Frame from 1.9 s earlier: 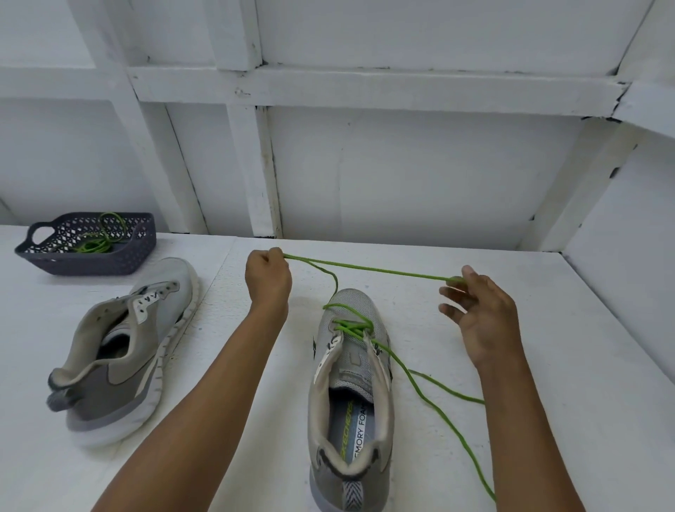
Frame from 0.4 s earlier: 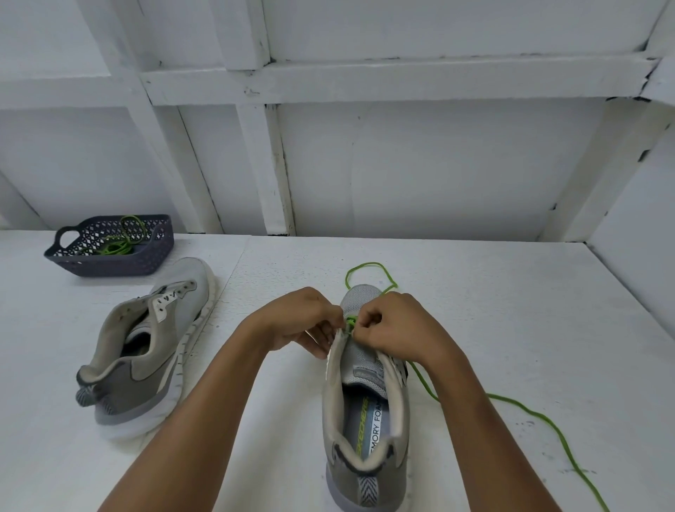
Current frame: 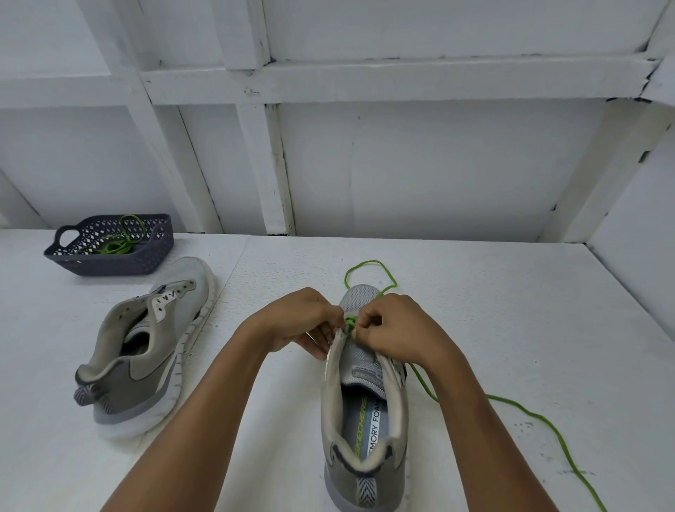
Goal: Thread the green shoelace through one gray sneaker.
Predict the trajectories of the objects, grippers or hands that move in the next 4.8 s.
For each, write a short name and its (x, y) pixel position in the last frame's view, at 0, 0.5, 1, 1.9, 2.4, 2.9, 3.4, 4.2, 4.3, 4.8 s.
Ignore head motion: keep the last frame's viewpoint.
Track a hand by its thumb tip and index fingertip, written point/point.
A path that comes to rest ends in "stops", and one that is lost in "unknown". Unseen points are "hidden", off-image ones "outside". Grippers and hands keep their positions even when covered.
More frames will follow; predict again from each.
left hand: (340, 325)/(339, 338) (342, 324)/(333, 335) (309, 294)/(310, 297) (298, 265)/(296, 270) (333, 336)/(333, 336) (315, 303)/(313, 307) (302, 279)/(289, 290) (339, 328)/(344, 325) (335, 323)/(343, 326) (341, 322)/(342, 331)
right hand: (363, 332)/(359, 343) (348, 325)/(348, 338) (366, 319)/(378, 308) (388, 342)/(389, 349) (387, 342)/(390, 349) (389, 341)/(391, 349) (392, 342)/(392, 349) (359, 337)/(361, 336) (357, 332)/(359, 337) (357, 326)/(360, 328)

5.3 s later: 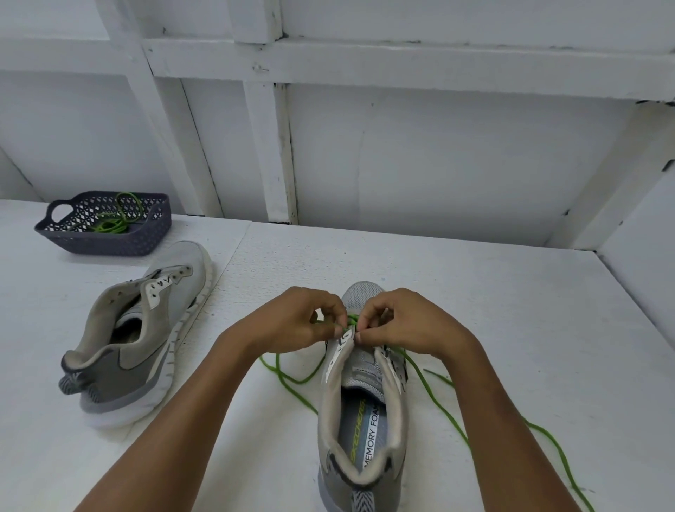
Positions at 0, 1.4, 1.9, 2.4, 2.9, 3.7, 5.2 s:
green shoelace: (353, 321) (357, 322) (359, 325) (359, 325) (369, 333) (424, 395) (376, 328)
left hand: (341, 329)/(345, 329) (299, 304)/(305, 309) (300, 401)/(311, 389) (301, 380)/(308, 386) (366, 323)/(366, 324) (385, 336)/(381, 341) (360, 269)/(341, 283)
right hand: (356, 339)/(358, 337) (367, 326)/(376, 325) (366, 333)/(385, 334) (391, 341)/(385, 350) (402, 351)/(400, 356) (399, 345)/(394, 354) (412, 350)/(420, 360)

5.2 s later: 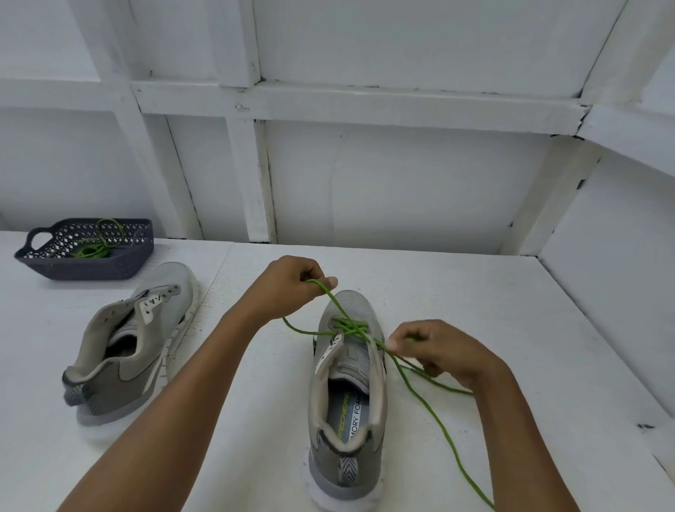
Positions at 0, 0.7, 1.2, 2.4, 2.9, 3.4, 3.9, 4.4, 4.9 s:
green shoelace: (354, 328) (360, 331) (358, 333) (371, 340) (366, 331) (361, 336) (359, 332) (404, 344) (381, 322)
gray sneaker: (348, 397) (348, 397) (348, 397) (349, 387) (350, 385) (351, 383) (355, 375) stops
left hand: (338, 278)/(322, 291) (350, 318)/(351, 316) (341, 320)/(350, 323) (354, 342)/(357, 341) (359, 340)/(355, 340) (359, 321)/(359, 326) (353, 299)/(364, 303) (399, 313)/(400, 312) (394, 280)/(390, 268)
right hand: (386, 345)/(393, 353) (387, 328)/(389, 338) (369, 324)/(376, 344) (376, 352)/(385, 342) (368, 341)/(372, 354) (373, 346)/(380, 349) (375, 349)/(378, 347) (402, 274)/(419, 299) (418, 256)/(422, 280)

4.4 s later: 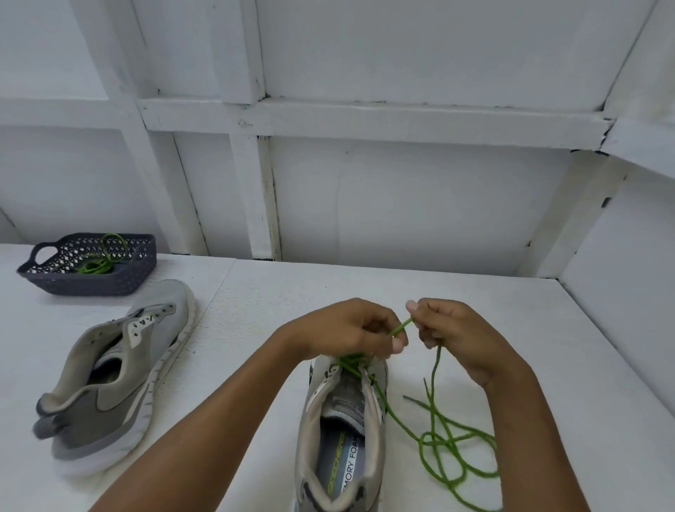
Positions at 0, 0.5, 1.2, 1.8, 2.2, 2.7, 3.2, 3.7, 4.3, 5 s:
green shoelace: (406, 380) (381, 354) (378, 355) (370, 359) (355, 360) (335, 353) (332, 350) (333, 350) (326, 348) (321, 349)
gray sneaker: (342, 424) (342, 424) (342, 424) (342, 424) (340, 434) (343, 428) (338, 427) (332, 424) (319, 429) (326, 432)
left hand: (402, 344)/(404, 343) (397, 307)/(394, 293) (373, 275)/(364, 288) (363, 317)/(345, 324) (346, 363)/(314, 366) (319, 364)/(316, 379) (321, 363)/(317, 378) (322, 355)/(319, 365) (312, 339)/(313, 346) (293, 306)/(291, 319)
right hand: (405, 301)/(424, 330) (423, 283)/(426, 309) (463, 261)/(478, 297) (394, 309)/(417, 318) (364, 345)/(362, 350) (342, 366)/(340, 377) (342, 366)/(340, 377) (334, 364)/(332, 375) (334, 368)/(331, 379) (348, 359)/(364, 362)

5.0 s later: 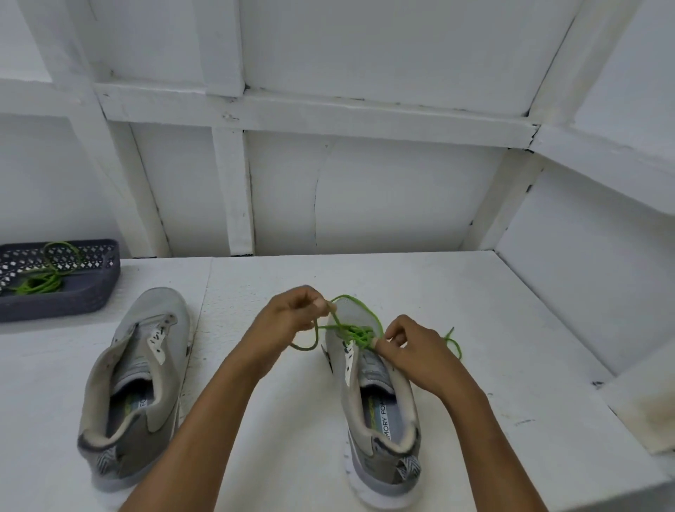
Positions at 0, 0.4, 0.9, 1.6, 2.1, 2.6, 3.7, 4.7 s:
left hand: (323, 299)/(324, 312) (343, 353)/(338, 363) (345, 347)/(341, 351) (325, 329)/(320, 337) (339, 356)/(345, 341) (339, 347)/(345, 345) (344, 347)/(348, 342) (338, 348)/(342, 344)
right hand: (374, 338)/(385, 339) (380, 340)/(393, 357) (374, 340)/(392, 345) (378, 322)/(382, 335) (361, 350)/(362, 343) (353, 333)/(359, 346) (360, 337)/(362, 339) (361, 312)/(365, 323)

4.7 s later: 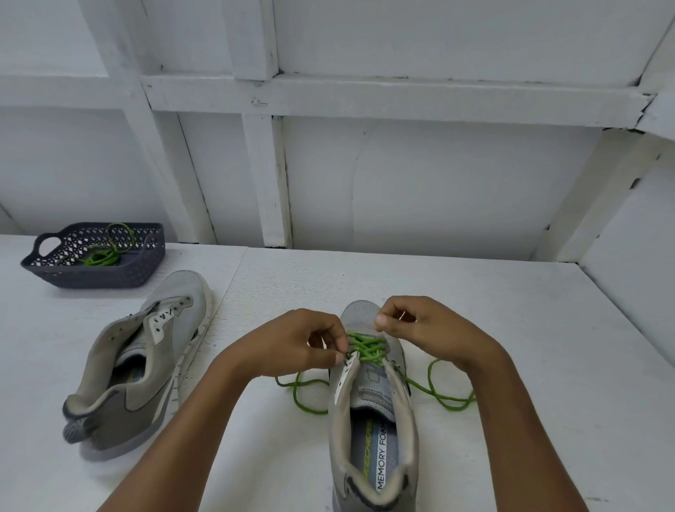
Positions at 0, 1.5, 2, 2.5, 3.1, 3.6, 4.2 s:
green shoelace: (366, 346) (363, 345) (362, 348) (361, 350) (383, 359) (376, 359) (394, 367)
gray sneaker: (372, 412) (372, 422) (370, 426) stops
left hand: (340, 356)/(345, 352) (271, 326)/(276, 327) (286, 326)/(299, 319) (336, 317)/(339, 320) (378, 352)/(379, 355) (386, 361)/(382, 369) (390, 362)/(391, 362)
right hand: (371, 318)/(376, 331) (374, 350)/(393, 355) (383, 359)/(393, 370) (390, 375)/(403, 370) (407, 373)/(400, 370) (406, 371)/(398, 372) (408, 367)/(405, 370)

